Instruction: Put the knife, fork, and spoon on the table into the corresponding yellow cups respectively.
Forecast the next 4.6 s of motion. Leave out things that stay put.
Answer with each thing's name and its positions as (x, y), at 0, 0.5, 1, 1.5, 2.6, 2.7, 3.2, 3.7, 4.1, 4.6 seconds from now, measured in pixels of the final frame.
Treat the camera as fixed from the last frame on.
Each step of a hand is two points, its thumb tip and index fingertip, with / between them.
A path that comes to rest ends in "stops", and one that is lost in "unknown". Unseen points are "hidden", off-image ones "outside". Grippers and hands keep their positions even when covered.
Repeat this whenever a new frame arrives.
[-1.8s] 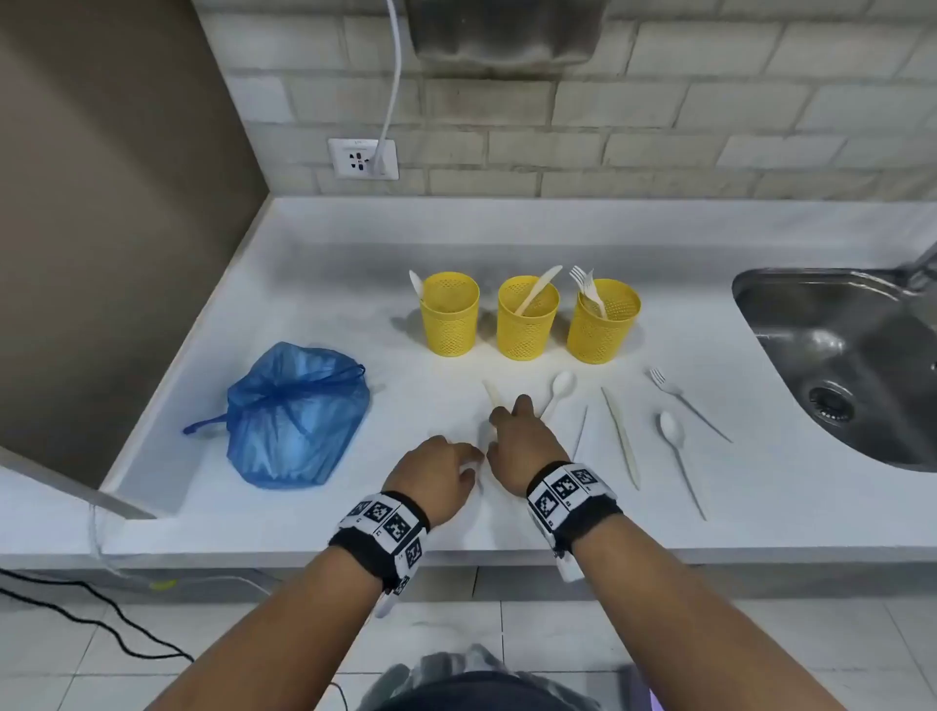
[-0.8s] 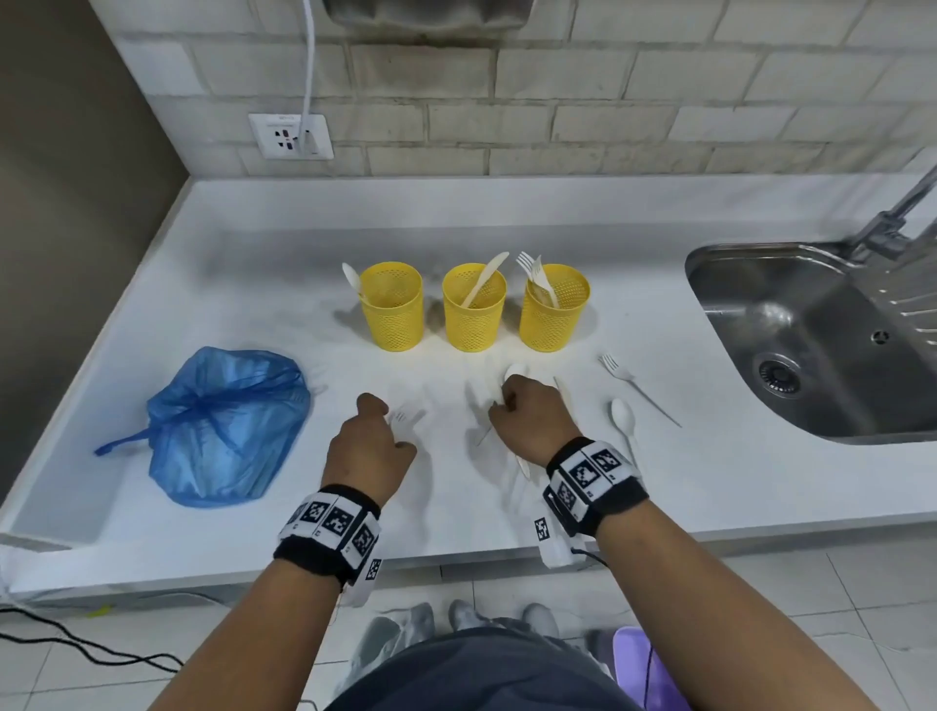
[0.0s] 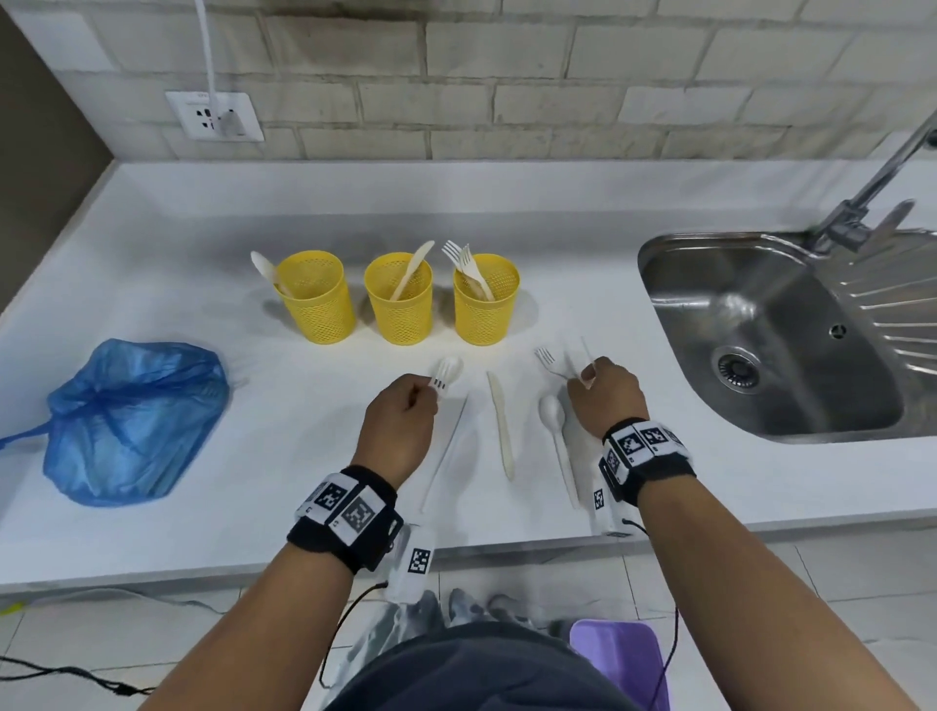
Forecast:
white plastic fork: (435, 388) (476, 393) (499, 384) (500, 378) (417, 381) (417, 388) (421, 391) (424, 394) (438, 383) (443, 380)
white plastic fork: (565, 372) (561, 373) (513, 399) (504, 392) hidden hidden hidden hidden hidden hidden
cream plastic knife: (587, 362) (584, 346) (550, 367) (541, 370) (506, 365) (499, 369) (504, 374) (509, 379) (502, 380) (500, 373)
cream plastic knife: (501, 424) (501, 424) (501, 424) (501, 424) (501, 424) (501, 424) (492, 387) (493, 426) (482, 422) (488, 412)
white plastic knife: (445, 447) (445, 447) (445, 447) (445, 447) (445, 447) (445, 447) (456, 410) (452, 419) (469, 398) (478, 409)
left hand: (425, 389)/(438, 400) (477, 379)/(464, 375) (496, 366)/(487, 370) (498, 368)/(485, 373) (433, 376)/(413, 420) (447, 408)/(417, 426) (455, 448)/(440, 431) (450, 450)/(429, 436) (469, 423)/(444, 428) (486, 419)/(451, 422)
right hand: (577, 381)/(586, 383) (577, 372)/(580, 374) (520, 392)/(518, 384) (499, 388)/(508, 386) (519, 384)/(516, 390) (497, 389)/(510, 391) (510, 401)/(509, 395) (497, 406)/(504, 413) (485, 407)/(494, 411) (484, 387)/(479, 390)

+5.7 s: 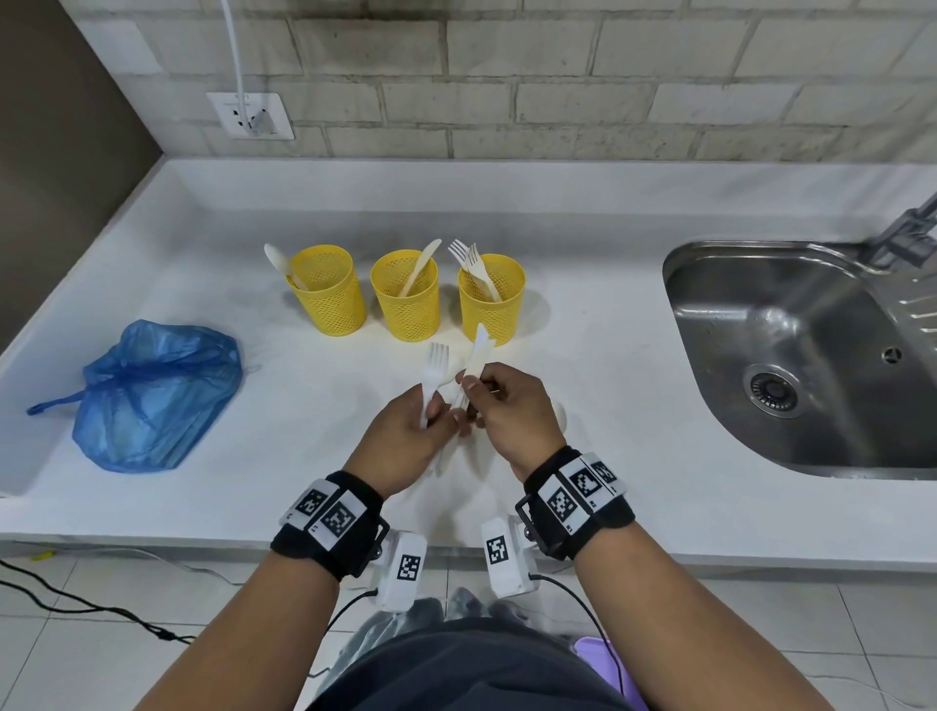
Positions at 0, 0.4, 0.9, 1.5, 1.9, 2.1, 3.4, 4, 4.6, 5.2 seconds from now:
white plastic fork: (432, 381) (402, 368) (375, 373) (316, 354) (288, 342) (279, 335) (186, 248) (185, 259) (191, 258) (231, 289)
cream plastic knife: (477, 364) (445, 362) (403, 360) (349, 335) (321, 325) (308, 318) (218, 222) (213, 234) (224, 231) (255, 245)
cream plastic knife: (468, 378) (438, 376) (400, 373) (346, 349) (313, 342) (301, 335) (216, 233) (210, 263) (216, 261) (255, 257)
white plastic knife: (476, 359) (428, 351) (394, 352) (335, 334) (306, 323) (295, 317) (200, 220) (198, 232) (207, 229) (238, 240)
white plastic spoon: hidden (556, 428) (542, 428) (446, 372) (412, 368) (380, 362) (333, 226) (313, 233) hidden hidden
cream plastic spoon: (440, 377) (440, 377) (440, 377) (413, 391) (398, 368) (364, 362) (310, 223) (298, 232) hidden hidden
left hand: (460, 409)/(452, 418) (412, 404)/(405, 408) (389, 417)/(378, 410) (334, 399)/(317, 390) (307, 383)/(296, 379) (310, 367)/(281, 374) (226, 268)/(237, 275) (208, 290)/(204, 293) (210, 281)/(207, 293) (233, 312)/(225, 330)
right hand: (469, 380)/(466, 395) (540, 385)/(546, 381) (542, 441)/(555, 447) (433, 375)/(455, 387) (412, 387)/(433, 382) (382, 379)/(396, 382) (318, 250)/(332, 251) (313, 251)/(321, 248) (270, 265)/(260, 269) (263, 283)/(264, 296)

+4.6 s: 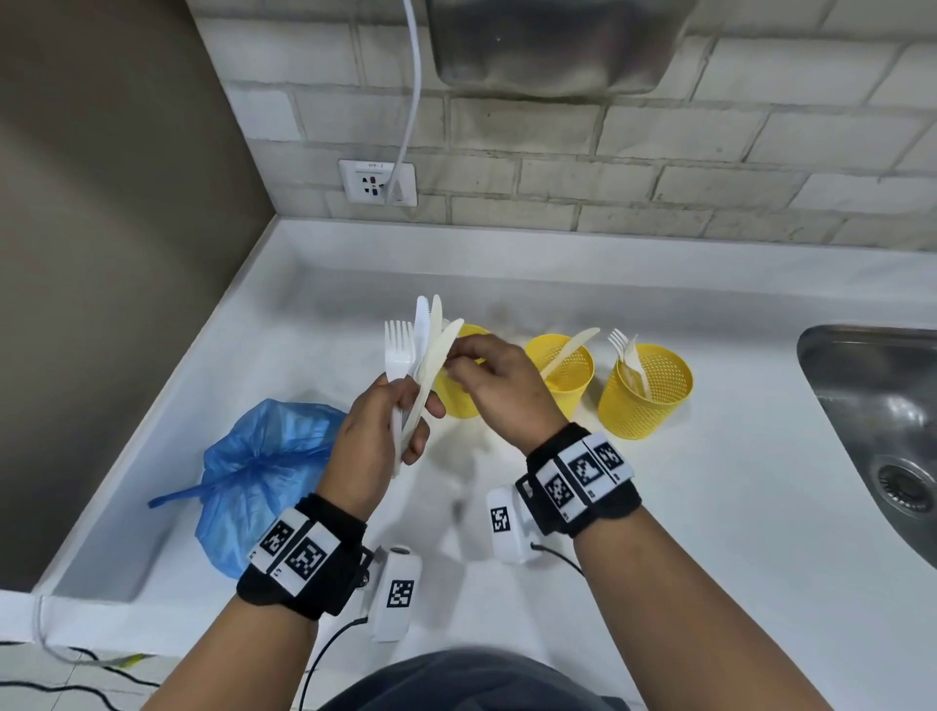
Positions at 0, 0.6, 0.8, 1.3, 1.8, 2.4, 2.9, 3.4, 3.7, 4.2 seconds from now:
white plastic fork: (398, 367) (441, 402) (441, 408) (495, 421) (633, 390) (651, 383) (671, 391) (735, 317) (683, 336) (656, 359)
cream plastic knife: (433, 337) (469, 353) (456, 355) (465, 369) (541, 380) (604, 373) (581, 377) (579, 291) (567, 327) (568, 344)
cream plastic knife: (430, 374) (478, 371) (468, 365) (503, 380) (539, 396) (610, 386) (586, 388) (584, 299) (570, 334) hidden
white plastic knife: (420, 336) (454, 348) (444, 348) (454, 365) (528, 372) (583, 379) (560, 363) (560, 278) (555, 318) (558, 336)
left hand: (406, 388)/(417, 409) (437, 427)/(433, 451) (437, 437)/(436, 452) (468, 438)/(486, 437) (514, 423)/(533, 429) (607, 423)/(613, 422) (598, 406)/(599, 410) (602, 313)/(591, 302) (577, 344)/(564, 337) (576, 349)/(551, 300)
right hand: (451, 363)/(439, 366) (457, 389)/(453, 402) (467, 409)/(475, 394) (507, 406)/(507, 427) (601, 392)/(606, 397) (618, 387)/(618, 407) (681, 392)/(654, 392) (740, 310)/(731, 299) (684, 332)/(681, 339) (682, 360)/(696, 334)

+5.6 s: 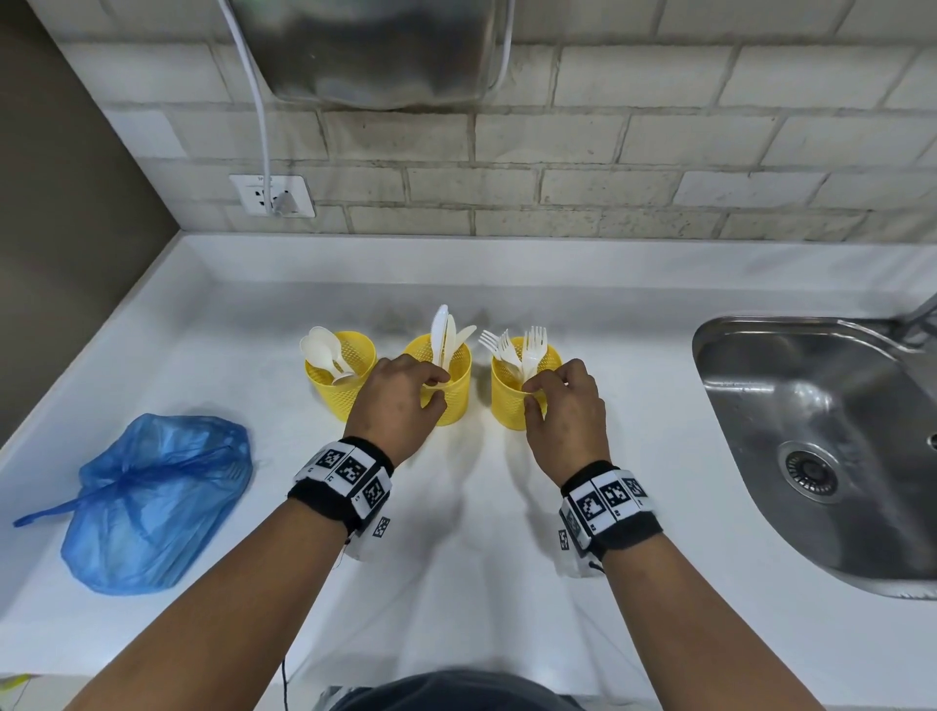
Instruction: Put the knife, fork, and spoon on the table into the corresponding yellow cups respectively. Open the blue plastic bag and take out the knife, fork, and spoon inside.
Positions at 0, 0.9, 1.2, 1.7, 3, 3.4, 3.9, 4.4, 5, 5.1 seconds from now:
blue plastic bag: (157, 501) (157, 501) (135, 504) (152, 500) (478, 538) (480, 541) (474, 548) (484, 536) (481, 542) (477, 546)
left hand: (438, 396)/(447, 379) (211, 613)/(203, 606) (110, 597)/(70, 579) (119, 508)/(112, 481) (453, 548)/(442, 517) (420, 517)/(397, 486) (463, 506)/(474, 493) (435, 437)/(443, 431) (469, 509)/(481, 465) (482, 513)/(485, 483)
right hand: (533, 405)/(528, 392) (305, 520)/(308, 480) (202, 524)/(230, 452) (168, 515)/(221, 442) (504, 550)/(515, 487) (525, 534)/(527, 490) (481, 532)/(495, 528) (516, 595)/(519, 600) (495, 579)/(498, 527) (476, 572)/(486, 519)

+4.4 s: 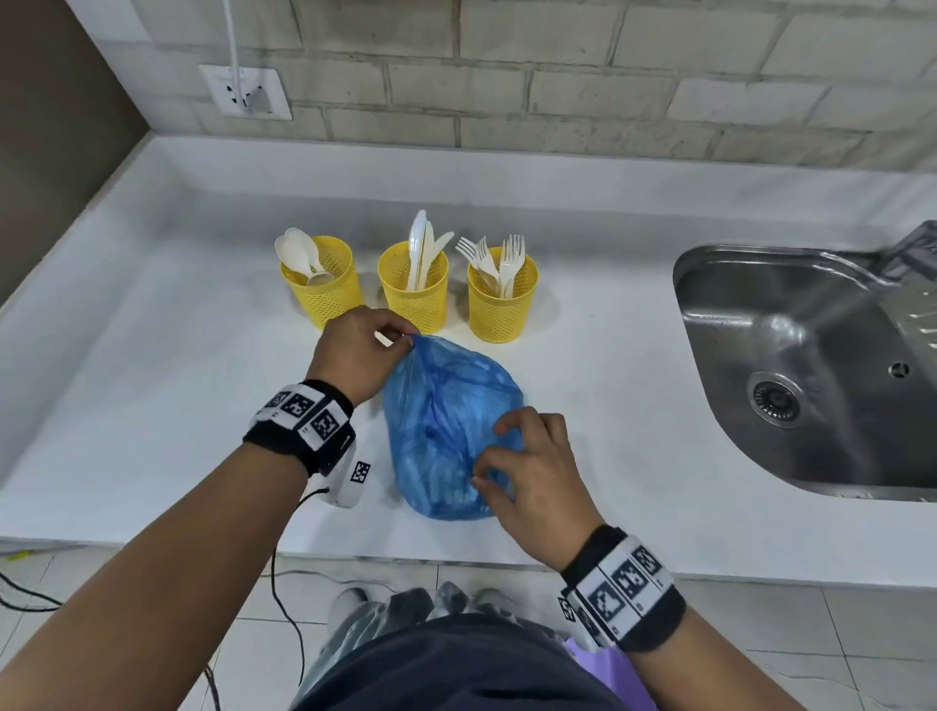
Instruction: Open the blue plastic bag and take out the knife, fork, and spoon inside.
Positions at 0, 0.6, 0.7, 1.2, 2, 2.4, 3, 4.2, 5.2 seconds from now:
left hand: (408, 336)/(416, 331) (438, 403)/(452, 363) (450, 407)/(455, 380) (433, 385)/(438, 378) (442, 385)/(400, 337) (426, 368)/(417, 375) (413, 319)/(415, 345) (423, 366)/(416, 344) (379, 348)/(386, 349)
right hand: (478, 478)/(480, 481) (458, 458)/(464, 418) (441, 454)/(454, 412) (463, 456)/(464, 454) (486, 427)/(495, 395) (476, 416)/(473, 411) (463, 387)/(473, 358) (496, 347)/(504, 367) (517, 343)/(515, 370)

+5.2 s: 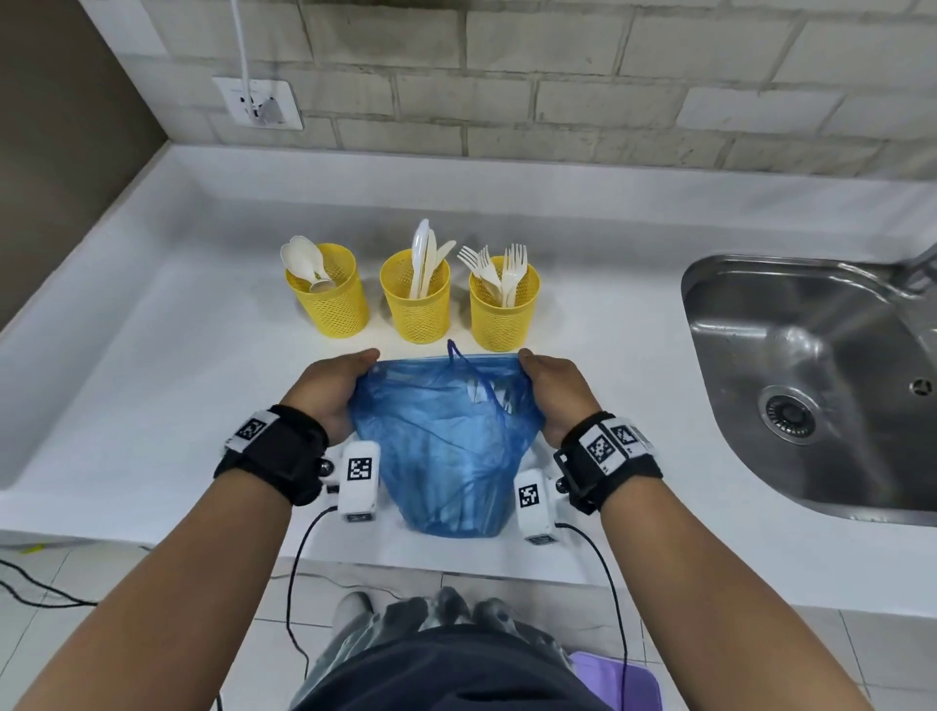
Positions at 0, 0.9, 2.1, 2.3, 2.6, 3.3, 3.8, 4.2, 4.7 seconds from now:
blue plastic bag: (448, 443) (446, 450) (447, 454) (446, 451) (444, 445) (423, 460) (426, 443) (442, 452) (439, 452)
left hand: (379, 355)/(387, 356) (375, 450)/(394, 458) (393, 503)/(405, 470) (395, 488)/(408, 456) (380, 451)/(374, 451) (427, 490)/(430, 478) (359, 449)/(344, 457) (350, 403)/(365, 400) (364, 382)/(369, 407)
right hand: (517, 352)/(514, 379) (505, 459)/(505, 455) (474, 498)/(480, 478) (488, 486)/(491, 486) (494, 485)/(496, 487) (433, 405)/(415, 349) (494, 359)/(486, 371) (540, 399)/(552, 412) (505, 374)/(503, 397)

